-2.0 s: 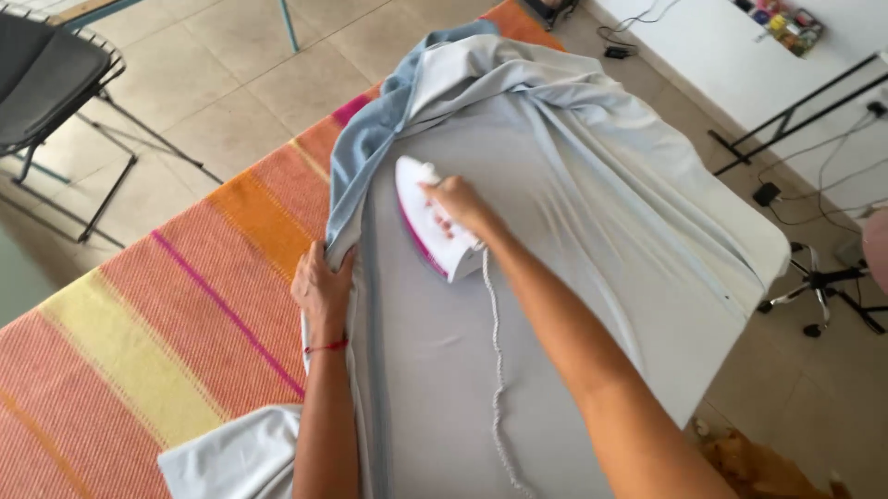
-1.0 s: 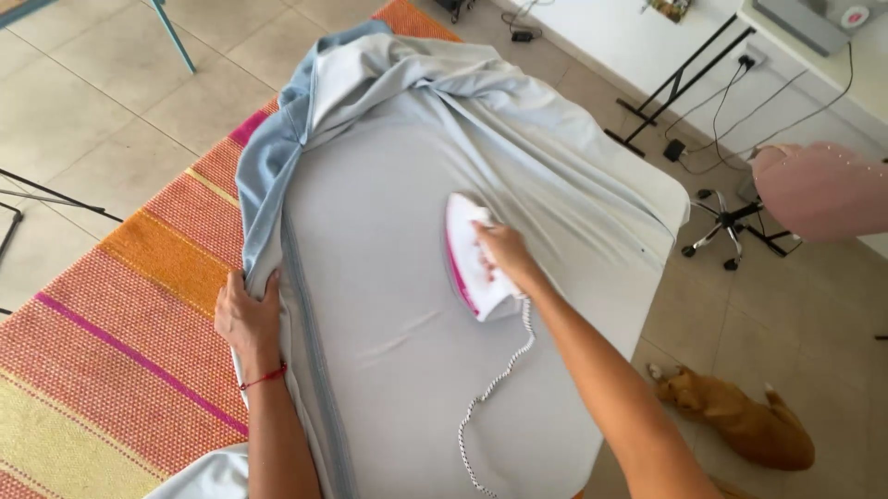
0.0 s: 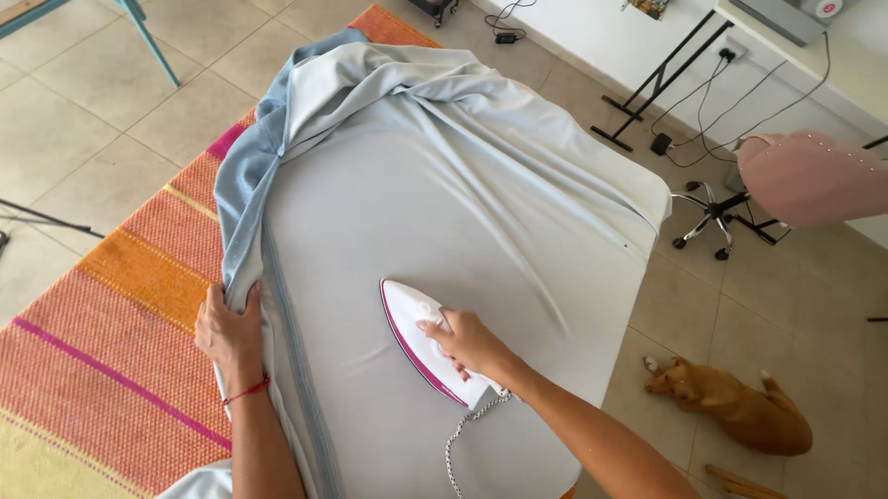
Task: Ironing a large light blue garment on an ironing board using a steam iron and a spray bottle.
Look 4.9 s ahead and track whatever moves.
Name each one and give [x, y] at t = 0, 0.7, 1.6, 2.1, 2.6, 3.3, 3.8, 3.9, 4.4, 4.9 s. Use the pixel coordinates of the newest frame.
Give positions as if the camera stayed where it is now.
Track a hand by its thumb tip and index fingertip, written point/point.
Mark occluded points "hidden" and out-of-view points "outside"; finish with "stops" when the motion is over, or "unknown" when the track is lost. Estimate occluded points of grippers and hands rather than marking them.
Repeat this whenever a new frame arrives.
white and magenta steam iron: [433, 344] [361, 284] [417, 452] [441, 473] outside outside outside outside [563, 469] [555, 492]
large light blue garment: [423, 256] [445, 255] [441, 296] stops
left hand: [261, 289]/[228, 294] [262, 288]/[233, 290] [239, 347]/[199, 337] outside outside outside outside outside outside outside
right hand: [429, 321]/[434, 330] [343, 260]/[359, 272] [414, 458]/[421, 432] [428, 485]/[449, 469] outside outside outside/[544, 498] outside [563, 496]/[567, 470] outside

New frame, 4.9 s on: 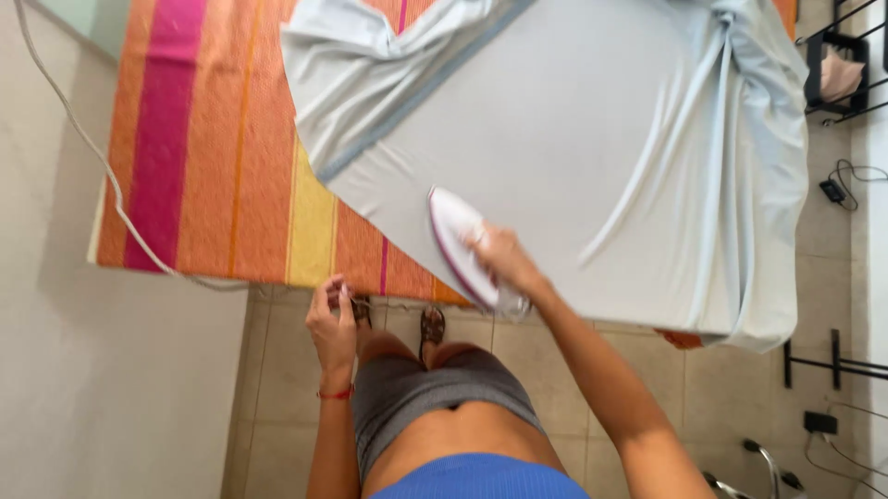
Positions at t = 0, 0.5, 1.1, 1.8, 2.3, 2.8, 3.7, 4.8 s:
white and magenta steam iron: [472, 252] [417, 248] [420, 218] [249, 175] [238, 158] stops
large light blue garment: [569, 152] [569, 152] [569, 152] [569, 152] [569, 152] [569, 152] [589, 141] hidden
left hand: [341, 290]/[340, 278] [248, 227]/[249, 217] [219, 198]/[224, 188] [107, 155]/[111, 149] [194, 208]/[198, 198] [321, 244]/[319, 224] [449, 209]/[464, 204] unknown
right hand: [457, 248]/[467, 259] [390, 221]/[407, 232] [383, 187]/[397, 206] [194, 134]/[221, 163] [417, 269]/[428, 264] [473, 344]/[476, 337] [581, 249]/[568, 229] unknown

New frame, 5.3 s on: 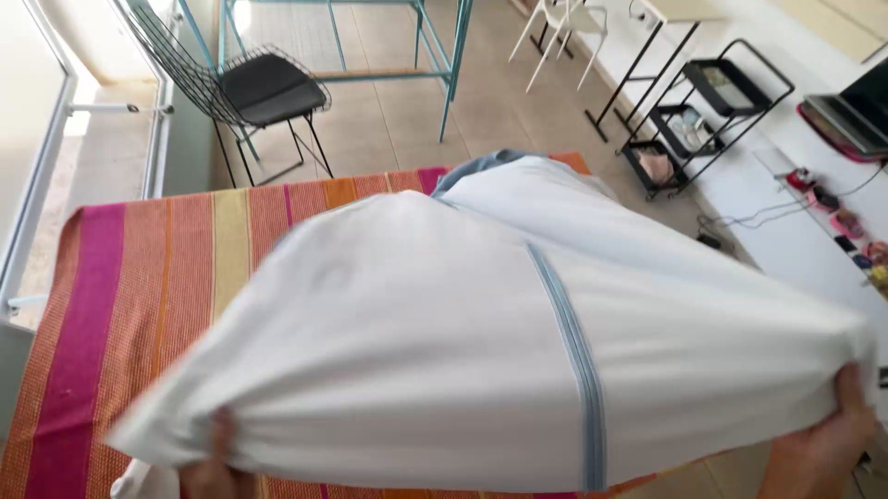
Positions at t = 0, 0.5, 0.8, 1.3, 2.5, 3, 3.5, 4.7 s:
large light blue garment: [499, 333] [516, 356] [513, 329] [517, 305] [523, 300] [519, 299] [527, 302] [509, 307]
right hand: [846, 358]/[849, 332] outside/[712, 493] [613, 328]/[634, 317] [506, 221]/[515, 219] [580, 172]/[581, 172] [553, 194]/[574, 168] [459, 241]/[464, 217] [402, 252]/[413, 232]

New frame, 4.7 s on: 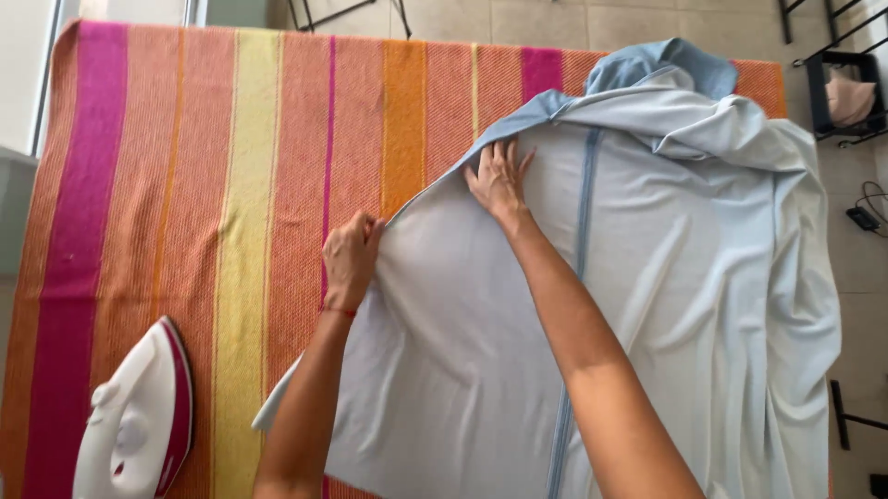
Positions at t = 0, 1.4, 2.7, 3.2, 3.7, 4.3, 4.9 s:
white and magenta steam iron: [135, 420] [135, 420] outside outside [287, 415] [230, 462] [275, 397]
large light blue garment: [583, 284] [541, 363] [556, 335] stops
left hand: [390, 230]/[378, 233] [249, 409]/[249, 397] unknown
right hand: [464, 172]/[484, 146] outside [71, 439]/[115, 412] [205, 471]/[242, 463] [313, 389]/[350, 401] [269, 427]/[311, 437] [298, 358]/[333, 380]

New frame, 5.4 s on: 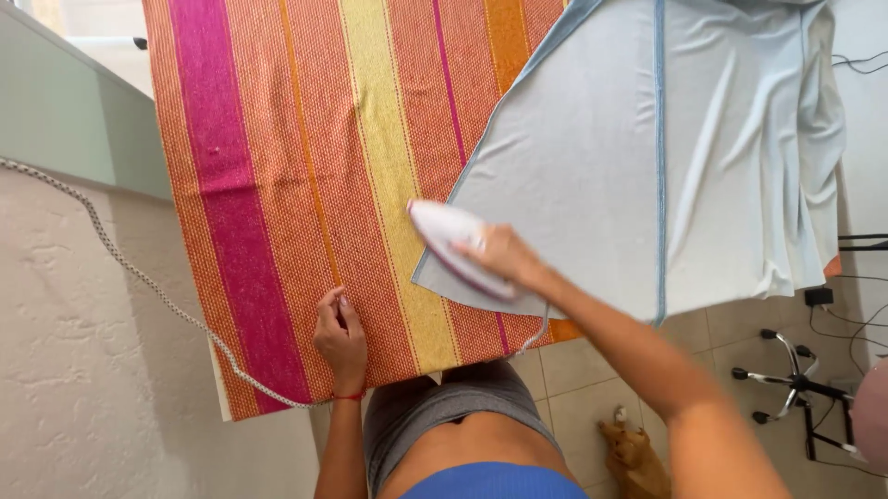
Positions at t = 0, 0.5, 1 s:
white and magenta steam iron: [466, 249] [464, 268] [474, 248]
right hand: [452, 248]/[485, 261] [450, 268]/[479, 275] [462, 247]/[492, 257]

